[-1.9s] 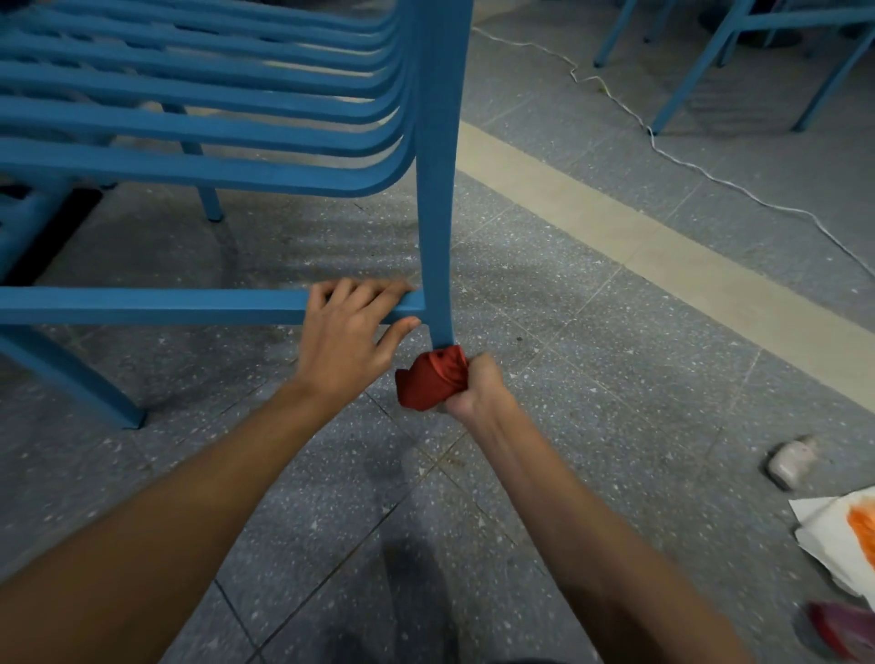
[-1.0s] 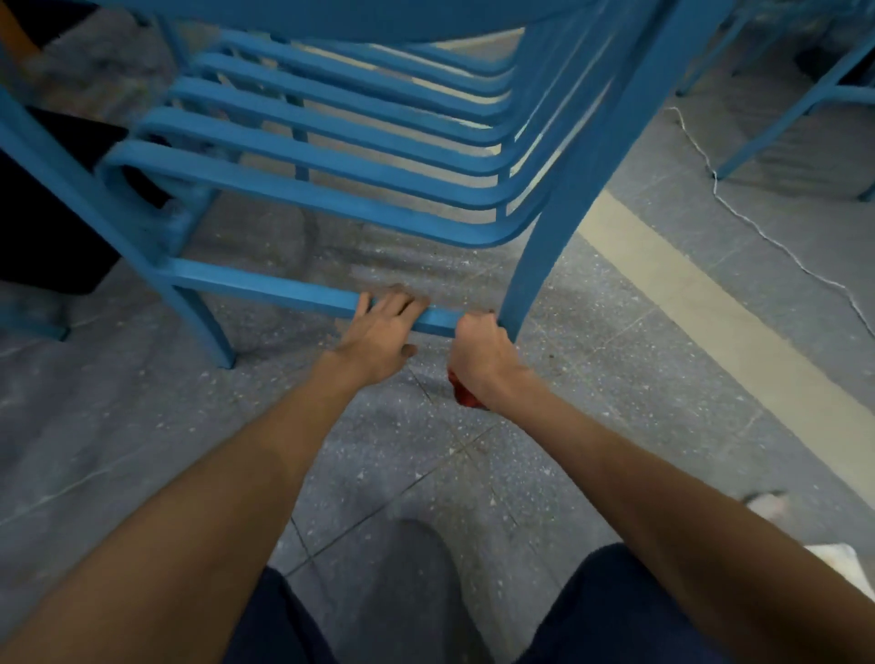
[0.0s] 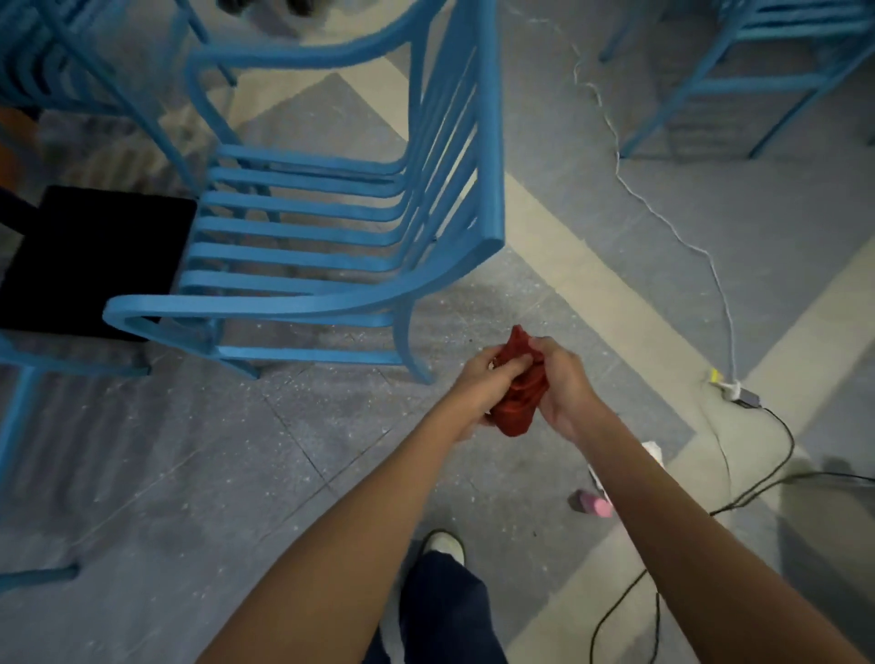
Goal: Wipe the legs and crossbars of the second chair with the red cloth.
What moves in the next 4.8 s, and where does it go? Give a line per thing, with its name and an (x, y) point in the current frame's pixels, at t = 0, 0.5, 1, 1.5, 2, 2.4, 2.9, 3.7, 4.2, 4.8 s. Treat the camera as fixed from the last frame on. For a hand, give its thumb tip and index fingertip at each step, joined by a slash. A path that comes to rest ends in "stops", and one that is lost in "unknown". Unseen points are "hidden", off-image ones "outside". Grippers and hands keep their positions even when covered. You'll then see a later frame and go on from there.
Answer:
red cloth: (517, 383) (635, 162) (619, 19) outside outside outside (259, 63) (261, 155) (271, 174) (273, 185)
left hand: (533, 352)/(523, 350) (634, 135)/(619, 126) outside outside outside outside (240, 59)/(249, 76) (264, 162)/(259, 171) stops
right hand: (526, 346)/(512, 348) (638, 136)/(629, 115) outside outside outside outside (261, 71)/(243, 77) (247, 154)/(242, 157) (255, 174)/(257, 174) (258, 183)/(259, 182)

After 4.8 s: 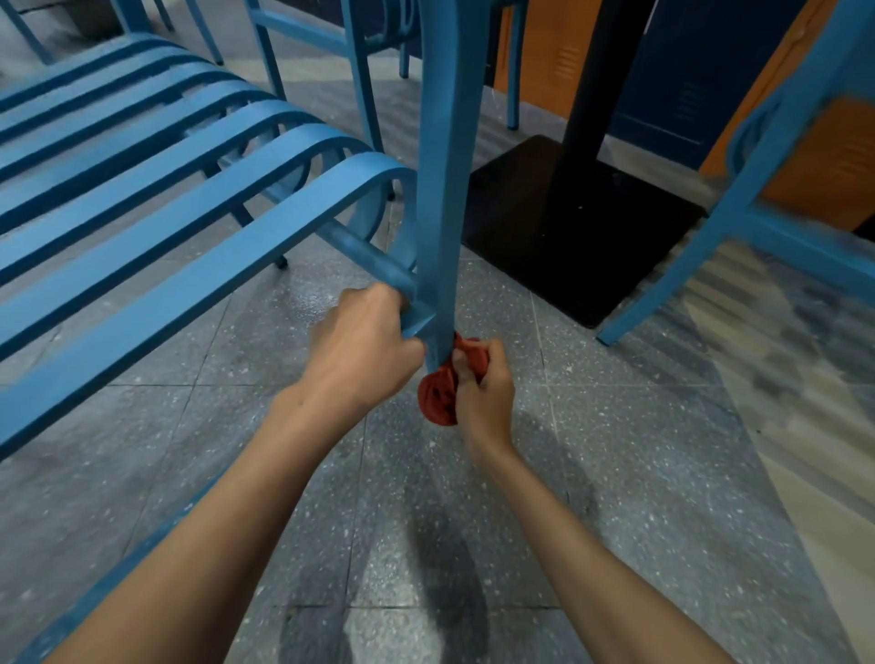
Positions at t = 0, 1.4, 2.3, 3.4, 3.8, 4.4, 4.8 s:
red cloth: (447, 383) (443, 402) (446, 426) (445, 420) (442, 432) (440, 438) (447, 418)
right hand: (460, 350)/(461, 352) (461, 392)/(456, 378) (459, 417)/(461, 399) (461, 403)/(461, 396) (458, 410)/(459, 403) (452, 415)/(450, 408) (458, 415)/(452, 396)

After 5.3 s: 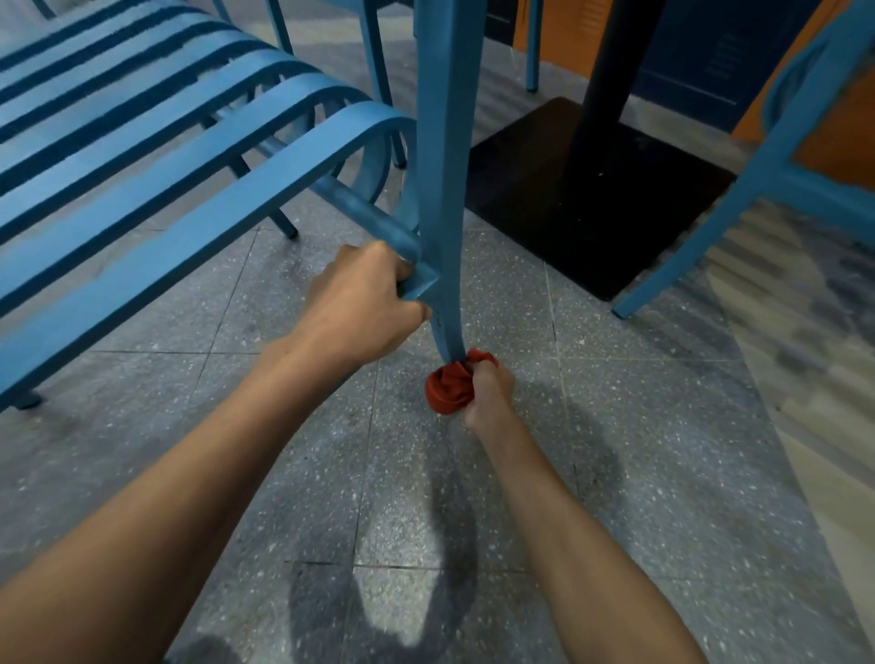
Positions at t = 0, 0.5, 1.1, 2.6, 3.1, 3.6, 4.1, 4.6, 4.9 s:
red cloth: (455, 383) (463, 357) (433, 393) (441, 364) (437, 385) (443, 384) (449, 379) (453, 381) (443, 366)
left hand: (426, 303)/(420, 298) (424, 304)/(413, 274) (459, 368)/(428, 339) (450, 345)/(453, 338) (445, 377)/(438, 364) (449, 385)/(447, 367) (454, 383)/(451, 359) (457, 382)/(456, 360) (453, 374)/(451, 346)
right hand: (469, 374)/(466, 359) (469, 341)/(460, 314) (467, 350)/(429, 356) (446, 312)/(434, 278) (467, 362)/(448, 327) (463, 369)/(442, 338) (472, 373)/(441, 339) (467, 378)/(435, 344) (468, 373)/(440, 334)

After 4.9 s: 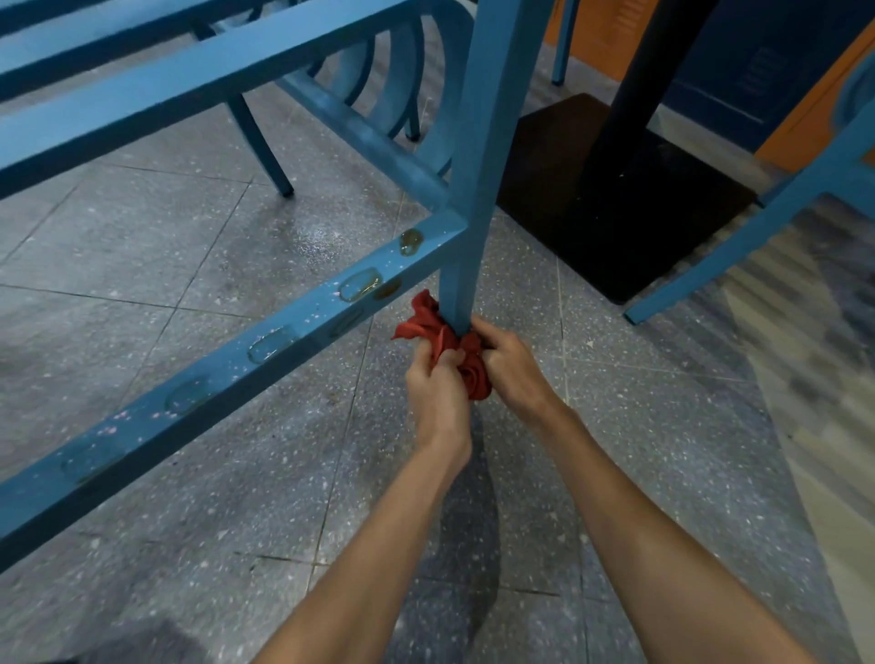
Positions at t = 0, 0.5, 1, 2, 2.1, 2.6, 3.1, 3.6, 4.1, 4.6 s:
red cloth: (446, 345) (449, 350) (459, 355) (453, 340) (462, 335) (533, 353) (471, 252) (454, 293) (450, 299) (438, 299)
left hand: (456, 356)/(458, 323) (456, 352)/(463, 326) (475, 353)/(456, 329) (460, 346)/(457, 297) (477, 344)/(468, 295) (585, 376)/(570, 289) (280, 312)/(295, 234) (220, 402)/(240, 337) (228, 393)/(249, 334) (216, 381)/(229, 324)
right hand: (472, 357)/(445, 310) (481, 319)/(454, 269) (489, 330)/(460, 269) (472, 330)/(449, 263) (468, 326)/(446, 261) (485, 288)/(478, 250) (446, 190)/(436, 163) (447, 220)/(438, 199) (445, 224)/(438, 197) (431, 204)/(415, 191)

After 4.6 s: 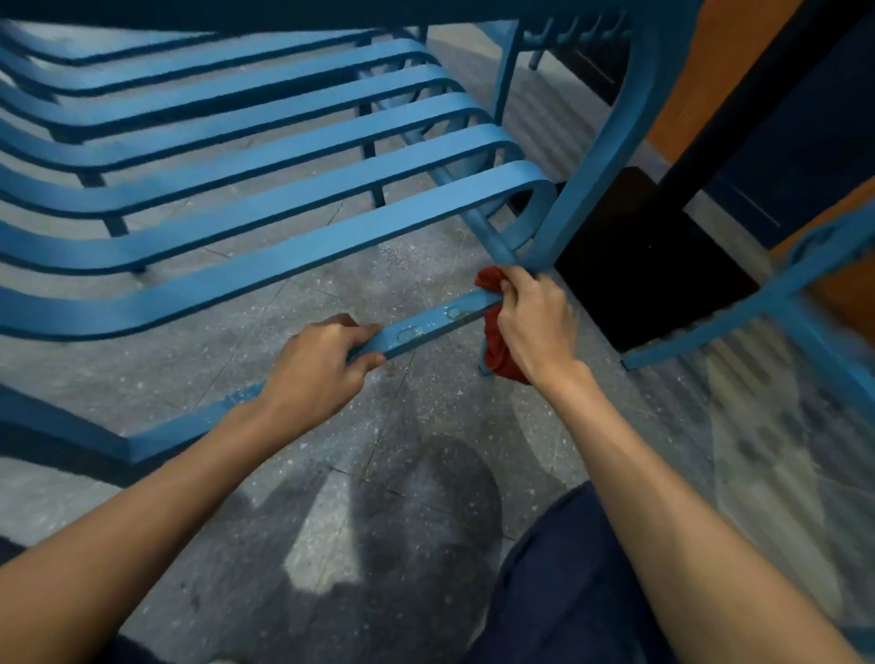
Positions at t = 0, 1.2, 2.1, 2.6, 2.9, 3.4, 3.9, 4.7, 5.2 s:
red cloth: (499, 329) (482, 332) (452, 356) (418, 363) (507, 344) (484, 353) (406, 374) (474, 328) (464, 332)
left hand: (383, 348)/(388, 318) (356, 364)/(367, 332) (357, 359)/(364, 324) stops
right hand: (509, 277)/(499, 264) (487, 295)/(483, 283) (450, 321)/(439, 299) (410, 324)/(416, 301) (510, 299)/(507, 289) (500, 307)/(492, 304) (454, 337)/(450, 337) (512, 298)/(514, 295) (502, 290)/(509, 298)

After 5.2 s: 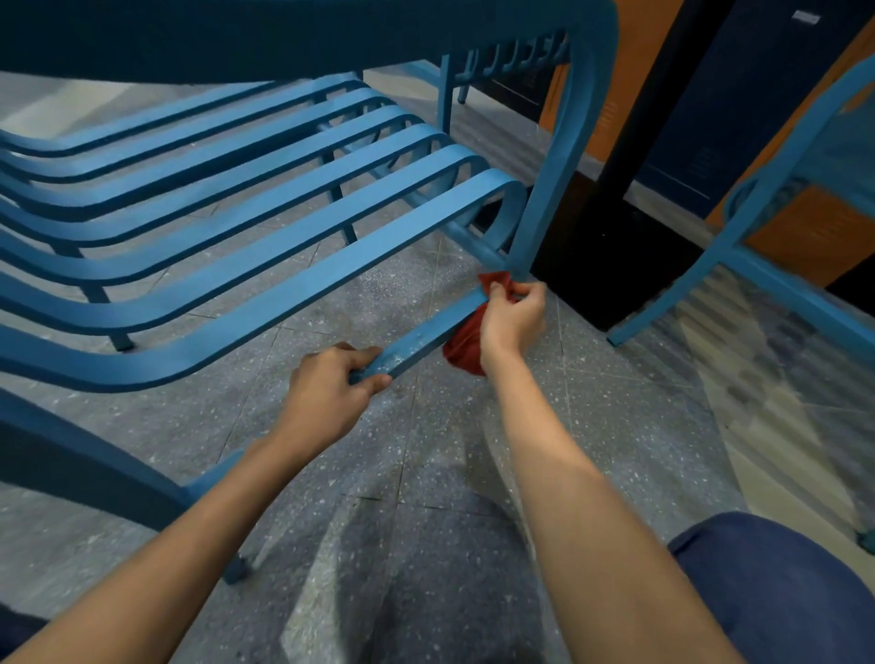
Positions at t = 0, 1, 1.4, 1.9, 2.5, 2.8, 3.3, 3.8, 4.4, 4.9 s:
red cloth: (473, 329) (479, 326) (487, 337) (445, 363) (471, 327) (498, 333) (484, 332) (440, 374) (399, 397) (403, 408)
left hand: (388, 368)/(382, 338) (388, 369)/(378, 339) (388, 367)/(378, 336) (389, 366)/(379, 336) (390, 366)/(380, 337) (389, 366)/(378, 337) (389, 367)/(379, 337) (389, 370)/(383, 340) (344, 420)/(344, 374) (331, 419)/(321, 380)
right hand: (498, 283)/(507, 289) (472, 285)/(461, 285) (467, 292)/(461, 283) (444, 329)/(443, 307) (454, 273)/(451, 287) (470, 279)/(467, 286) (470, 292)/(455, 288) (433, 341)/(414, 324) (395, 363)/(379, 344) (380, 357)/(373, 343)

